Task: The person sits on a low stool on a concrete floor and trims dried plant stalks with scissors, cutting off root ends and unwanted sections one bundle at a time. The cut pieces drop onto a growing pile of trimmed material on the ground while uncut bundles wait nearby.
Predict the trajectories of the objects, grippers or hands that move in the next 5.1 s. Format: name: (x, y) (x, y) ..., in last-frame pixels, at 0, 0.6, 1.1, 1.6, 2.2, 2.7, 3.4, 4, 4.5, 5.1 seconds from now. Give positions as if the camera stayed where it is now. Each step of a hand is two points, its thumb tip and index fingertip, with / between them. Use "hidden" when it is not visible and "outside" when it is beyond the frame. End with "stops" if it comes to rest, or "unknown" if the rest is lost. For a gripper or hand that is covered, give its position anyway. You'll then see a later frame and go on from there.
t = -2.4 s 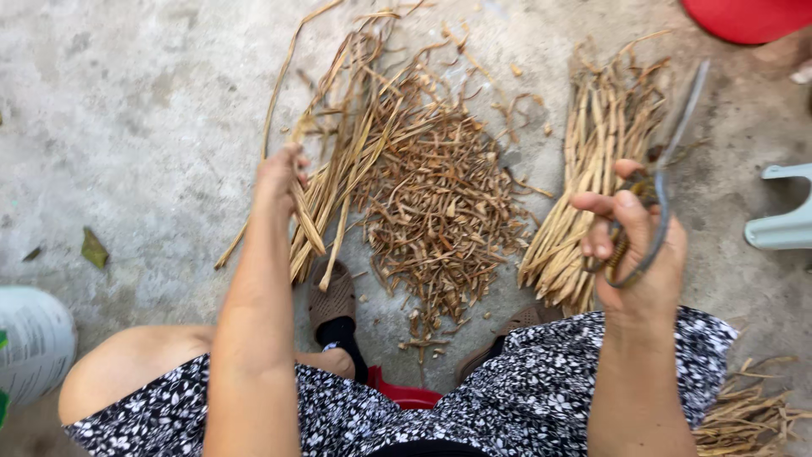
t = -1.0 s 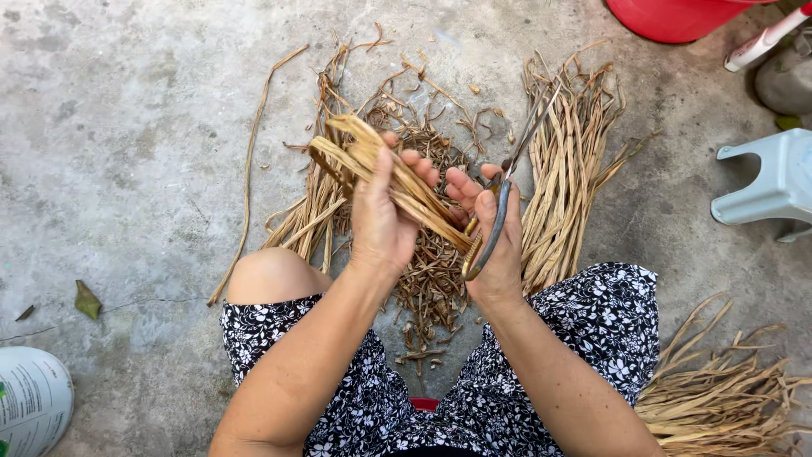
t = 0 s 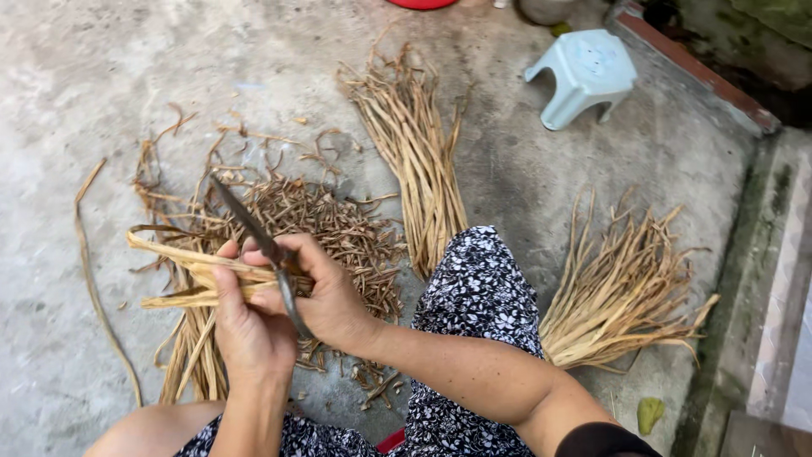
metal scissors: (274, 256) (313, 209) (303, 239) (332, 197) (344, 165) (364, 157) (327, 199) (302, 240) (318, 222) (353, 197)
bundle of dried stalks: (222, 273) (218, 256) (144, 257) (178, 263) (270, 244) (280, 253) (229, 266) (243, 268) (252, 265) (302, 252)
left hand: (213, 270)/(235, 243) (205, 242)/(224, 221) (117, 254)/(109, 229) (162, 253)/(157, 228) (303, 274)/(305, 270) (283, 258)/(311, 236) (250, 256)/(257, 243) (258, 260)/(263, 246) (265, 257)/(273, 243) (310, 266)/(283, 218)
right hand: (259, 295)/(268, 248) (293, 245)/(299, 209) (286, 280)/(283, 234) (297, 249)/(302, 199) (311, 222)/(317, 182) (326, 210)/(334, 168) (305, 248)/(302, 200) (289, 285)/(284, 233) (300, 259)/(302, 239) (309, 241)/(320, 199)

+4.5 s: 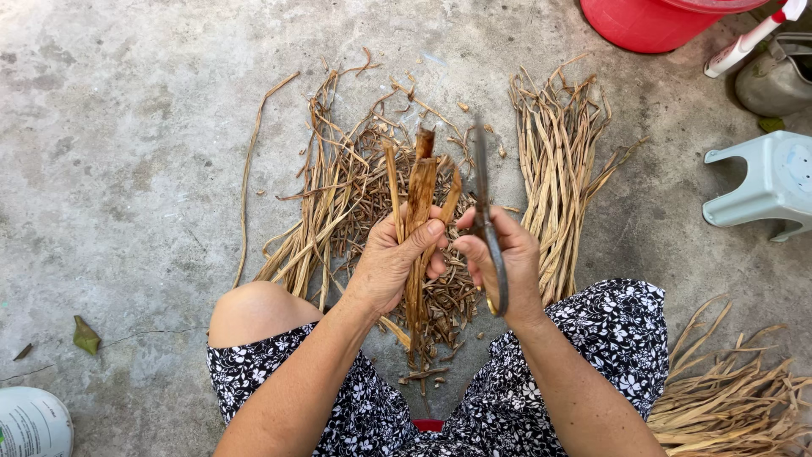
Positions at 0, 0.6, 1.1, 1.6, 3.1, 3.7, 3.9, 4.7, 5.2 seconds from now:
metal scissors: (485, 216) (536, 210) (543, 197) (465, 224) (510, 229) (540, 189) (537, 193) (460, 231) (497, 220)
bundle of dried stalks: (417, 226) (466, 235) (455, 250) (415, 230) (438, 243) (442, 249) (441, 249) (416, 238) (422, 241)
left hand: (434, 225)/(440, 215) (473, 252)/(461, 199) (469, 259)/(471, 245) (440, 228)/(427, 190) (450, 235)/(458, 224) (464, 255)/(470, 227) (460, 251)/(465, 241) (437, 229)/(436, 222) (443, 231)/(440, 221)
right hand: (454, 240)/(461, 222) (476, 229)/(504, 198) (494, 225)/(506, 189) (432, 268)/(465, 207) (459, 249)/(480, 214) (491, 230)/(502, 196) (487, 230)/(503, 193) (429, 264)/(454, 218) (454, 246)/(472, 216)

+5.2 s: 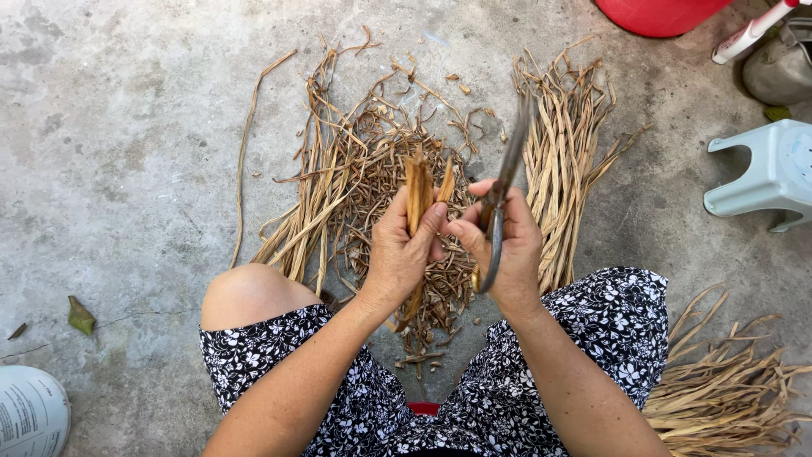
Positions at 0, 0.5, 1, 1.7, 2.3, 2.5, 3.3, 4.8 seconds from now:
metal scissors: (497, 197) (523, 178) (492, 207) (452, 210) (468, 202) (439, 208) (427, 267) (450, 230)
bundle of dried stalks: (420, 218) (438, 220) (415, 215) (405, 210) (401, 206) (399, 199) (391, 257) (343, 209)
left hand: (442, 208)/(439, 198) (463, 231)/(454, 188) (433, 205)/(431, 201) (423, 200)/(422, 189) (409, 196)/(418, 185) (418, 196)/(431, 183) (350, 141)/(377, 129) (343, 208)/(382, 213)
right hand: (454, 223)/(472, 192) (473, 216)/(491, 180) (451, 222)/(477, 179) (418, 247)/(454, 195) (425, 238)/(448, 192) (410, 251)/(427, 204) (404, 306)/(399, 272) (446, 261)/(432, 231)

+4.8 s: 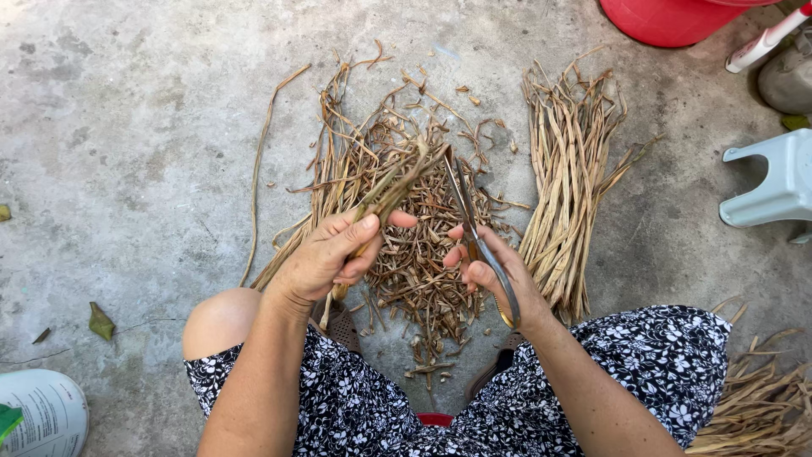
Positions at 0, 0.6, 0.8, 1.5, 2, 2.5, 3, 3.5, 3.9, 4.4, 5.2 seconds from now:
metal scissors: (472, 236) (468, 245) (469, 241) (454, 249) (486, 221) (429, 247) (648, 215) (734, 256) (726, 290) (750, 322) (743, 245)
bundle of dried stalks: (370, 216) (378, 228) (382, 230) (374, 231) (364, 205) (382, 188) (514, 259) (369, 205) (520, 143) (516, 223) hidden
left hand: (371, 214)/(407, 220) (364, 233)/(405, 252) (367, 237)/(404, 258) (360, 233)/(404, 256) (356, 209)/(398, 226) (412, 236)/(391, 182) (439, 340)/(456, 327) (395, 161)/(409, 162) (555, 107)/(543, 112) (515, 283)/(508, 249) (304, 232)/(299, 227)
right hand: (470, 266)/(453, 237) (474, 277)/(448, 247) (469, 273)/(453, 249) (481, 268)/(426, 263) (460, 251)/(453, 237) (401, 284)/(408, 251) (609, 207)/(613, 198) (719, 269)/(698, 245) (716, 315)/(687, 278) (741, 354)/(697, 313) (761, 278)/(708, 267)

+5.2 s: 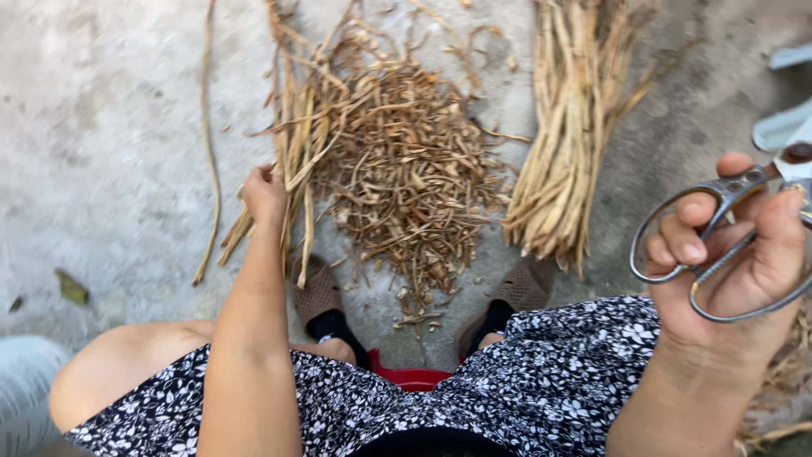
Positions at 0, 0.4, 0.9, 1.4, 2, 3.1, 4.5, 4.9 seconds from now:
metal scissors: (780, 171) (709, 114) (664, 103) (642, 86) (575, 101) (454, 159) (523, 130) (502, 143)
bundle of dried stalks: hidden (305, 174) (297, 175) (238, 151) (171, 147) (420, 161) (424, 189) (404, 178)
left hand: (283, 167)/(277, 161) (316, 205)/(290, 185) (297, 195)/(289, 188) (239, 147)/(231, 137) (133, 115)/(139, 107) (431, 181)/(431, 200) (439, 198)/(452, 183) (422, 186)/(428, 166)
right hand: (793, 210)/(731, 198) (725, 148)/(673, 148) (669, 130)/(629, 129) (643, 101)/(610, 95) (543, 124)/(539, 109) (435, 196)/(442, 159) (474, 176)/(497, 139) (460, 183)/(487, 122)

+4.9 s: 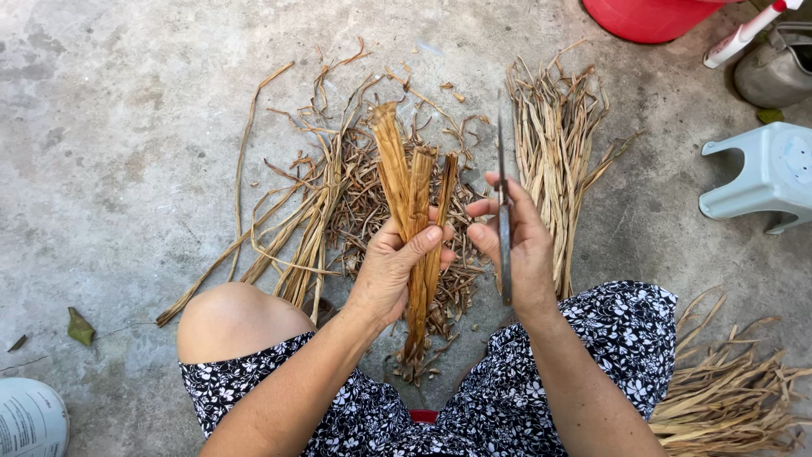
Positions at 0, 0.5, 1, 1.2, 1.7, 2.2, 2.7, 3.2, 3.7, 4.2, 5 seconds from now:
metal scissors: (502, 197) (464, 221) (467, 227) (468, 222) (479, 223) (515, 207) (516, 211) (549, 209) (515, 211) (452, 240) (499, 207)
bundle of dried stalks: (416, 226) (415, 229) (421, 229) (419, 230) (428, 233) (453, 232) (450, 241) (423, 254) (413, 244) (400, 235) (405, 239)
left hand: (434, 232)/(438, 216) (437, 230)/(429, 203) (442, 233)/(436, 207) (440, 232)/(434, 204) (448, 241)/(442, 215) (469, 257)/(456, 211) (454, 250)/(469, 242) (438, 238)/(446, 235) (438, 238)/(439, 228) (417, 222)/(417, 215) (428, 231)/(432, 222)
right hand: (468, 228)/(489, 180) (432, 257)/(458, 203) (442, 249)/(449, 218) (444, 249)/(450, 224) (457, 239)/(459, 221) (460, 234)/(488, 202) (469, 231)/(496, 195) (492, 226)/(523, 191) (472, 240)/(489, 197) (423, 277)/(446, 220) (454, 241)/(468, 214)

